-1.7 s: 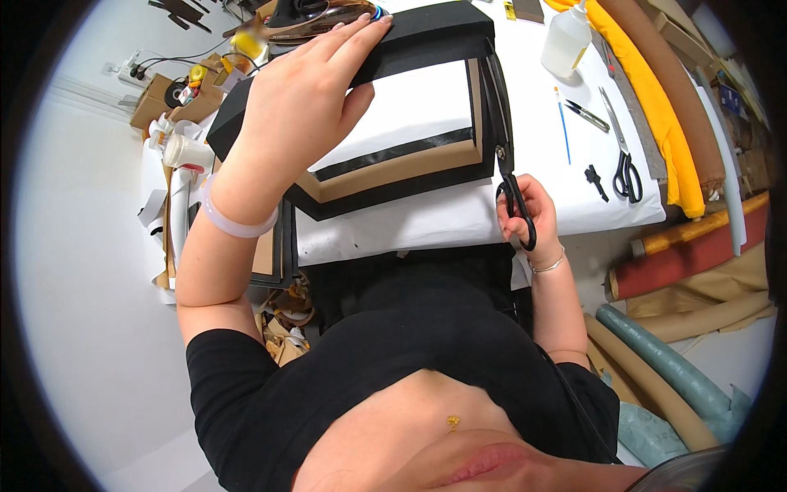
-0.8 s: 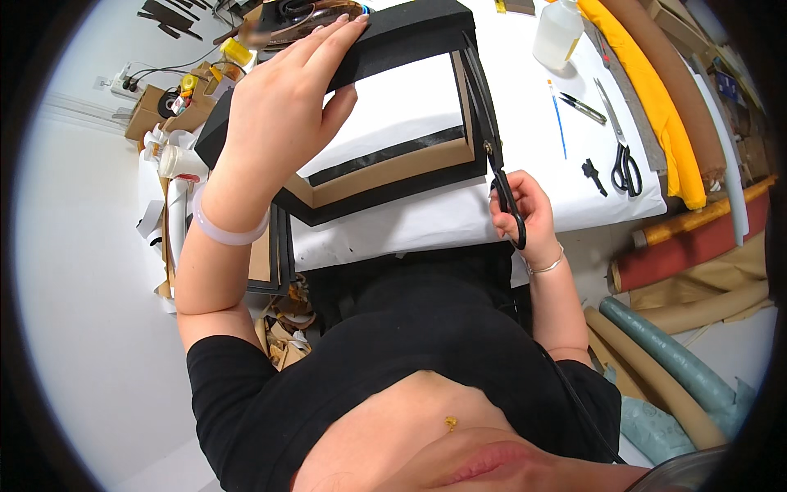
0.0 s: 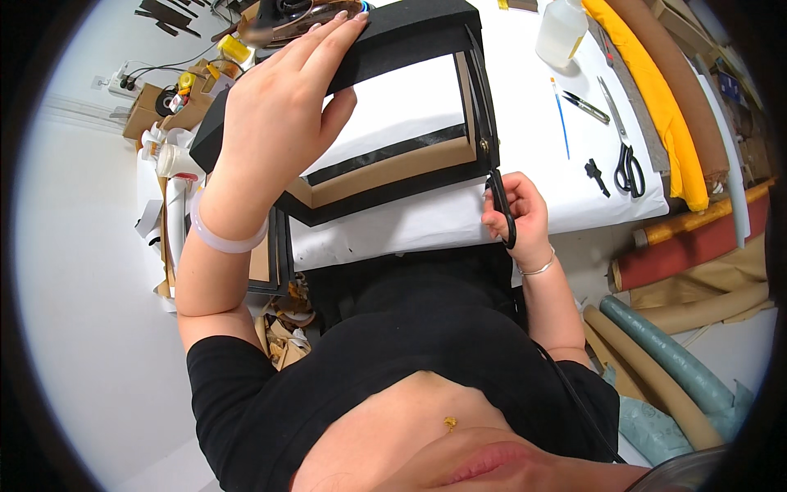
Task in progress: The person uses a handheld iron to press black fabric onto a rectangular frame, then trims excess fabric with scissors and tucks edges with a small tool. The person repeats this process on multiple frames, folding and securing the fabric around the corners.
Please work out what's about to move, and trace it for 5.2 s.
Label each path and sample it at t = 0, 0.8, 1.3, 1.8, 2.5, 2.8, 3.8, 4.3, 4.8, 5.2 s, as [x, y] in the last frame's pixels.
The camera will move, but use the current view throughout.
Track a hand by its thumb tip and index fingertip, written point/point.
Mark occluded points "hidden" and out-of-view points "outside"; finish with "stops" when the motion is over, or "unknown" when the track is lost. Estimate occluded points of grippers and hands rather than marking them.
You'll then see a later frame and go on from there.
black fabric-covered rectangular frame: [357, 108] [343, 113] [326, 155] [308, 153] [270, 167] [253, 177] [266, 173] [266, 174] [257, 183] [258, 180]
large black tailor's scissors: [491, 150] [495, 166] [404, 211] [355, 200] [349, 198] [351, 188] [352, 191] [350, 191] [338, 192] [344, 191]
left hand: [337, 82]/[378, 18] [360, 90]/[352, 22] [261, 88]/[303, 61] [226, 120]/[257, 83] [219, 179]/[223, 114] [173, 168]/[217, 115] [193, 164]/[223, 117] [195, 164]/[224, 115] [183, 168]/[218, 119] [189, 165]/[220, 119]
right hand: [475, 217]/[492, 195] [473, 219]/[489, 207] [398, 285]/[414, 253] [338, 277]/[356, 244] [322, 280]/[339, 241] [318, 261]/[341, 229] [319, 255]/[340, 232] [315, 256]/[337, 234] [302, 256]/[325, 233] [303, 251]/[326, 234]

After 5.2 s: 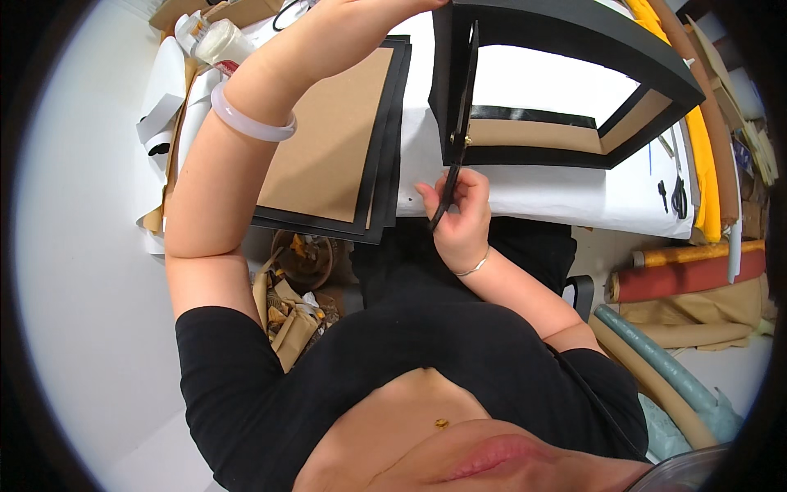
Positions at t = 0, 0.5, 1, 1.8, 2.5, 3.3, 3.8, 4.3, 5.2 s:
black fabric-covered rectangular frame: [553, 76] [548, 80] [551, 85] [549, 85] [591, 103] [588, 105] [595, 110] [582, 95] [581, 105]
large black tailor's scissors: [461, 138] [472, 143] [474, 143] [473, 148] [505, 219] [633, 173] [625, 164] stops
small metal thread snips: [665, 145] [665, 145] [665, 145] [665, 145] [665, 145] [665, 145] [665, 145] [706, 148] [599, 190]
left hand: outside [454, 1]/outside [456, 3]/outside [461, 10]/outside [502, 66]/[523, 8] [472, 44]/[508, 4] [464, 86]/[496, 37] [457, 73]/outside [468, 72]/[503, 7]
right hand: [414, 192]/[452, 176] [428, 198]/[467, 180] [431, 195]/[470, 179] [433, 198]/[465, 188] [486, 268]/[515, 249] [619, 192]/[635, 198] [657, 140]/[661, 135] [702, 144]/[702, 142] [594, 129]/[529, 115]

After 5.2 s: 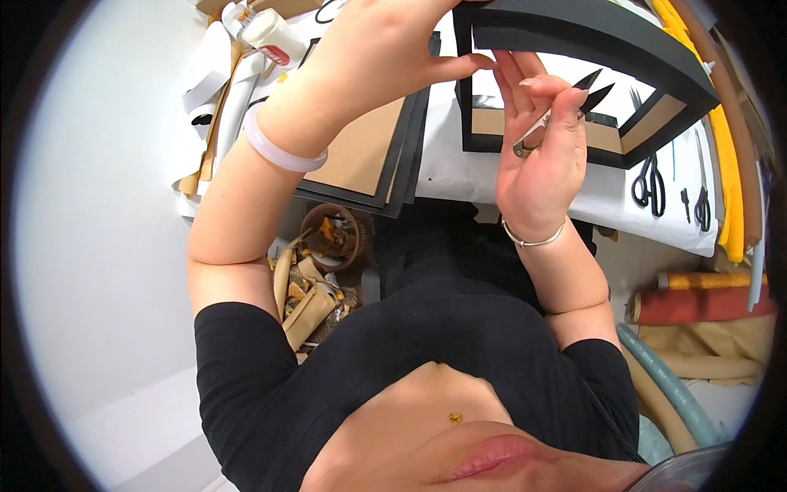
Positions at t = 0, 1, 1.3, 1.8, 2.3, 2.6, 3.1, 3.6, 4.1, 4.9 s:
black fabric-covered rectangular frame: [575, 79] [566, 73] [558, 69] [559, 71] [555, 67] [557, 69] [561, 72] [559, 71] [563, 71] [556, 70]
small metal thread snips: [559, 117] [487, 65] [481, 61] [479, 59] [482, 57] stops
left hand: [473, 53]/outside [482, 57]/[485, 6] [497, 64]/[500, 7] [484, 56]/[480, 6] [497, 66]/[494, 7] [498, 71]/[496, 13] [479, 57]/[480, 10] [480, 57]/[483, 10] [483, 56]/[482, 7] [492, 64]/[483, 11]
right hand: [590, 101]/[525, 87] [464, 89]/[482, 64] [462, 87]/[480, 61] [465, 85]/[482, 59] [467, 87]/[483, 62] [470, 86]/[484, 62] [466, 84]/[482, 61] [469, 82]/[482, 62] [470, 80]/[483, 61] [466, 87]/[482, 58]

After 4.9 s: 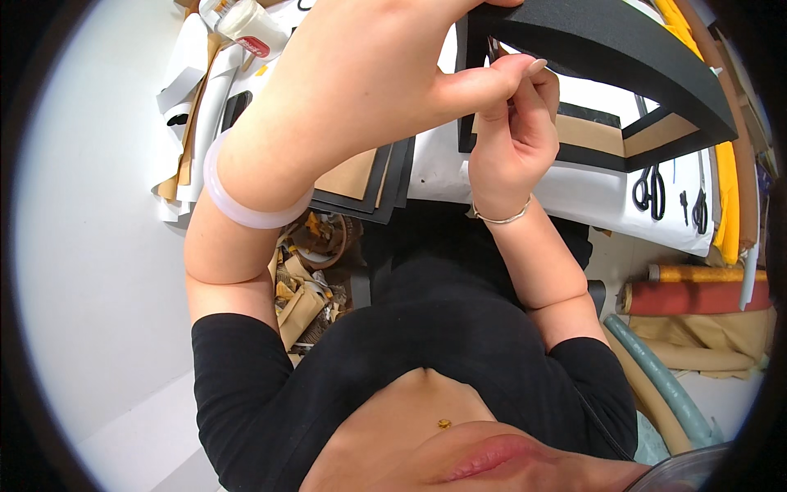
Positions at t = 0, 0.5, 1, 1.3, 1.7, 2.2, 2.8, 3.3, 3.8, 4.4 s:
black fabric-covered rectangular frame: [587, 81] [588, 83] [591, 85] [600, 90] [622, 105] [625, 106] [604, 88] [594, 88] [600, 84] [633, 85]
small metal thread snips: [500, 57] [502, 59] [499, 76] [525, 133] [689, 205] [668, 170] [670, 181] stops
left hand: [511, 67]/[502, 2] [510, 69]/[503, 0] [523, 93]/[506, 10] [517, 64]/[516, 21] [509, 65]/[526, 30] [499, 48]/[517, 25] [508, 48]/[528, 14] [483, 12]/outside [557, 17]/outside [703, 97]/[709, 71]
right hand: [472, 87]/[492, 54] [475, 85]/[493, 59] [472, 94]/[488, 76] [500, 138]/[520, 110] [676, 204]/[693, 192] [663, 165]/[671, 159] [651, 135]/[662, 122] [653, 122]/[658, 113] [649, 118]/[660, 103] [649, 122]/[671, 102]

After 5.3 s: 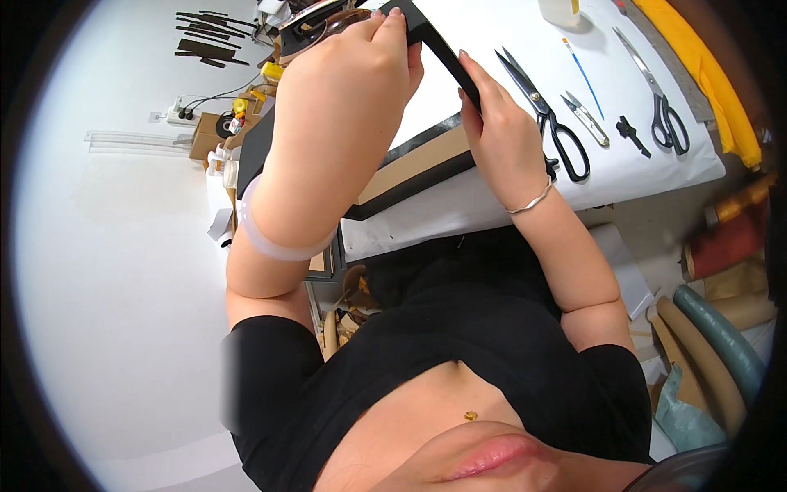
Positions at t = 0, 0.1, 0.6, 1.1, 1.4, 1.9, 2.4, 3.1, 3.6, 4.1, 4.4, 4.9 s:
black fabric-covered rectangular frame: [369, 111] [368, 112] [360, 118] [358, 119] [356, 120] [355, 119] [362, 118] [361, 120] [366, 122] [371, 120] [370, 119] [364, 122]
left hand: [411, 49]/[399, 20] [410, 51]/[398, 25] [409, 45]/[398, 24] [394, 49]/[393, 20] [383, 59]/[391, 19] [369, 64]/[357, 31] [373, 59]/[344, 34] [327, 88]/[321, 48] [347, 89]/[316, 63] [330, 86]/[325, 54] [351, 77]/[327, 57] [273, 152]/[263, 124]
right hand: [469, 107]/[468, 61] [469, 108]/[469, 61] [469, 102]/[468, 58] [466, 98]/[466, 57] [465, 94]/[466, 56] [465, 84]/[464, 48] [465, 80]/[471, 50] [461, 79]/[473, 65] [470, 79]/[477, 57] [471, 83]/[477, 65] [470, 80]/[483, 77] [471, 82]/[485, 75]

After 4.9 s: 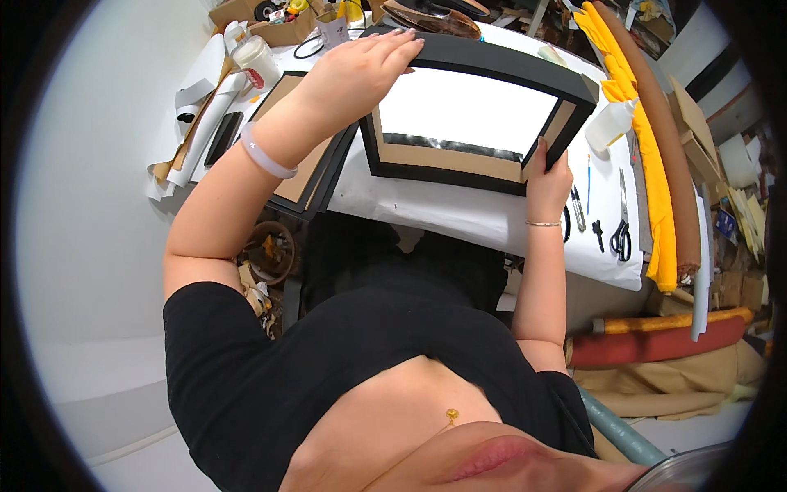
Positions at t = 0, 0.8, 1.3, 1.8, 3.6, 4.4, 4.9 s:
black fabric-covered rectangular frame: [467, 108] [464, 103] [444, 110] [434, 117] [456, 44] [470, 56] [454, 60]
left hand: [387, 64]/[417, 39] [382, 44]/[390, 20] [374, 30]/[349, 24] [397, 22]/[369, 17] unknown
right hand: [540, 142]/[546, 144] [555, 119]/[561, 115] [561, 84]/[564, 63] [551, 73]/[551, 57] [569, 55]/[596, 6] [585, 76]/[598, 23] [572, 73]/[593, 28]

